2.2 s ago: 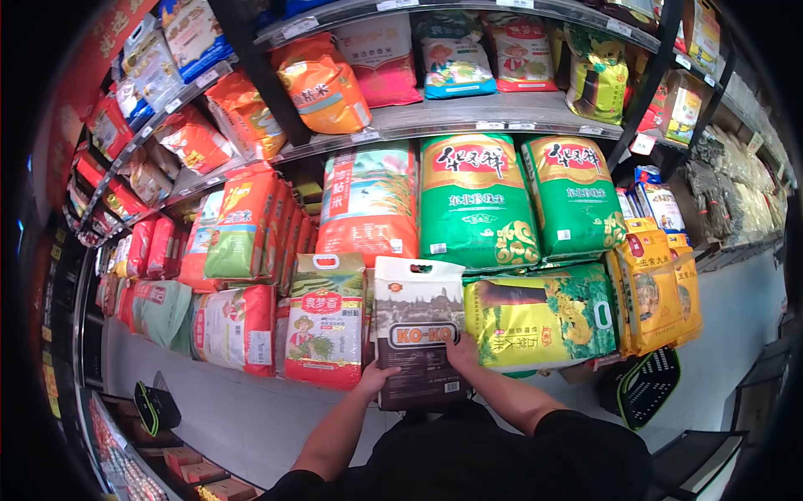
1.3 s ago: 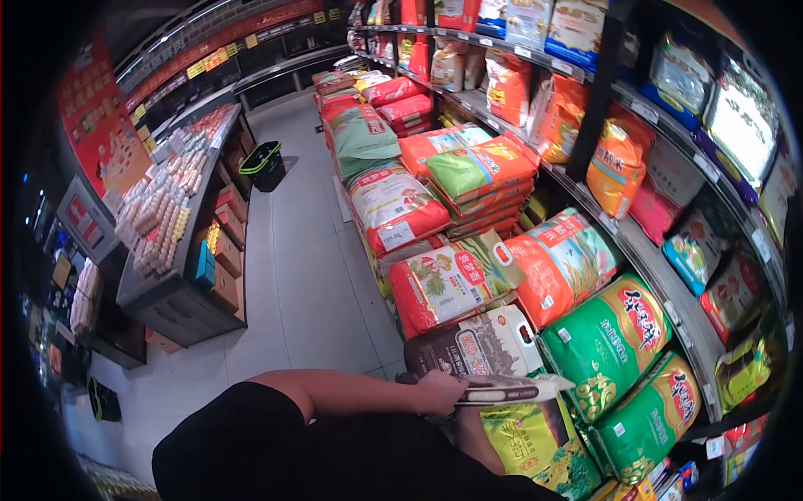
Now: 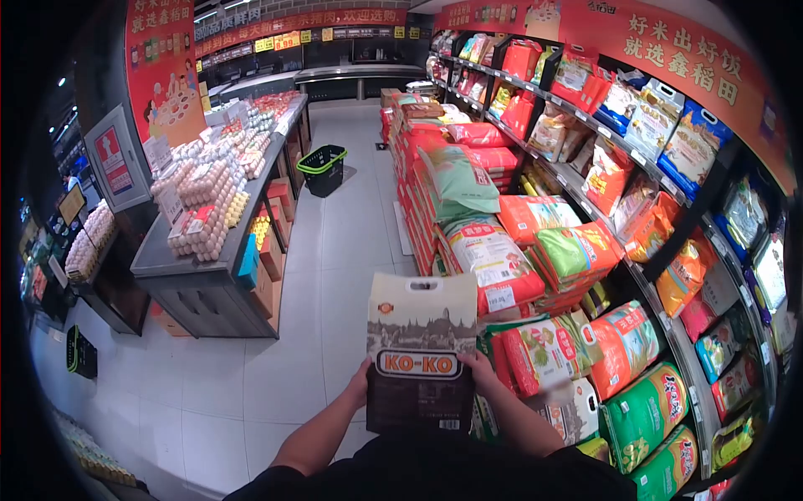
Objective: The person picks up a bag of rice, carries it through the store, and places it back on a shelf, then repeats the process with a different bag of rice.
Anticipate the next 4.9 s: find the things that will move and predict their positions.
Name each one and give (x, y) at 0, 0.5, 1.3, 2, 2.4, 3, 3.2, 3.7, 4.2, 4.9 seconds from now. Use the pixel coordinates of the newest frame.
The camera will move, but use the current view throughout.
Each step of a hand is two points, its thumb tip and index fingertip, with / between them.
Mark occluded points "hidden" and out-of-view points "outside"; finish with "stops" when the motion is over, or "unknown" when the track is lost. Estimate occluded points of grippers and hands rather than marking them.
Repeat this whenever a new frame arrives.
brown and white KO-KO rice bag: (420, 357) (404, 304) (402, 247) (366, 198) (359, 181) (376, 154) (381, 149) (374, 133) (365, 126) (375, 114)
left hand: (371, 358)/(392, 363) (367, 303)/(384, 309) (375, 239)/(385, 250) (343, 195)/(351, 205) (338, 179)/(346, 188) (360, 151)/(365, 158) (365, 145)/(370, 153) (361, 129)/(365, 135) (352, 123)/(356, 129) (363, 114)/(366, 119)
right hand: (460, 355)/(459, 351) (435, 289)/(431, 300) (425, 237)/(422, 250) (383, 184)/(383, 197) (374, 169)/(373, 181) (391, 144)/(389, 154) (395, 141)/(393, 151) (387, 127)/(385, 135) (376, 120)/(375, 128) (385, 108)/(384, 114)

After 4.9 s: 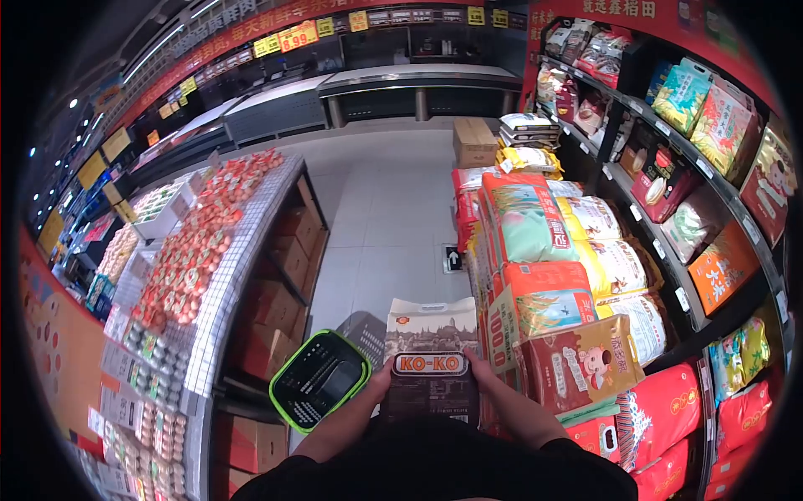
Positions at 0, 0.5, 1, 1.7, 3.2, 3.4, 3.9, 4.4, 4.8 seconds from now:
brown and white KO-KO rice bag: (430, 363) (433, 272) (402, 237) (401, 182) (411, 117) (417, 116) (426, 104) (417, 99) (424, 90)
left hand: (390, 358)/(400, 369) (402, 261)/(403, 281) (372, 235)/(376, 253) (376, 181)/(379, 199) (395, 116)/(397, 126) (402, 114)/(403, 125) (414, 100)/(415, 108) (406, 98)/(408, 104) (413, 90)/(416, 95)
right hand: (467, 349)/(459, 360) (466, 261)/(459, 274) (425, 219)/(424, 235) (419, 166)/(418, 179) (423, 109)/(422, 118) (430, 107)/(429, 116) (438, 100)/(438, 109) (428, 93)/(428, 100) (433, 84)/(433, 90)

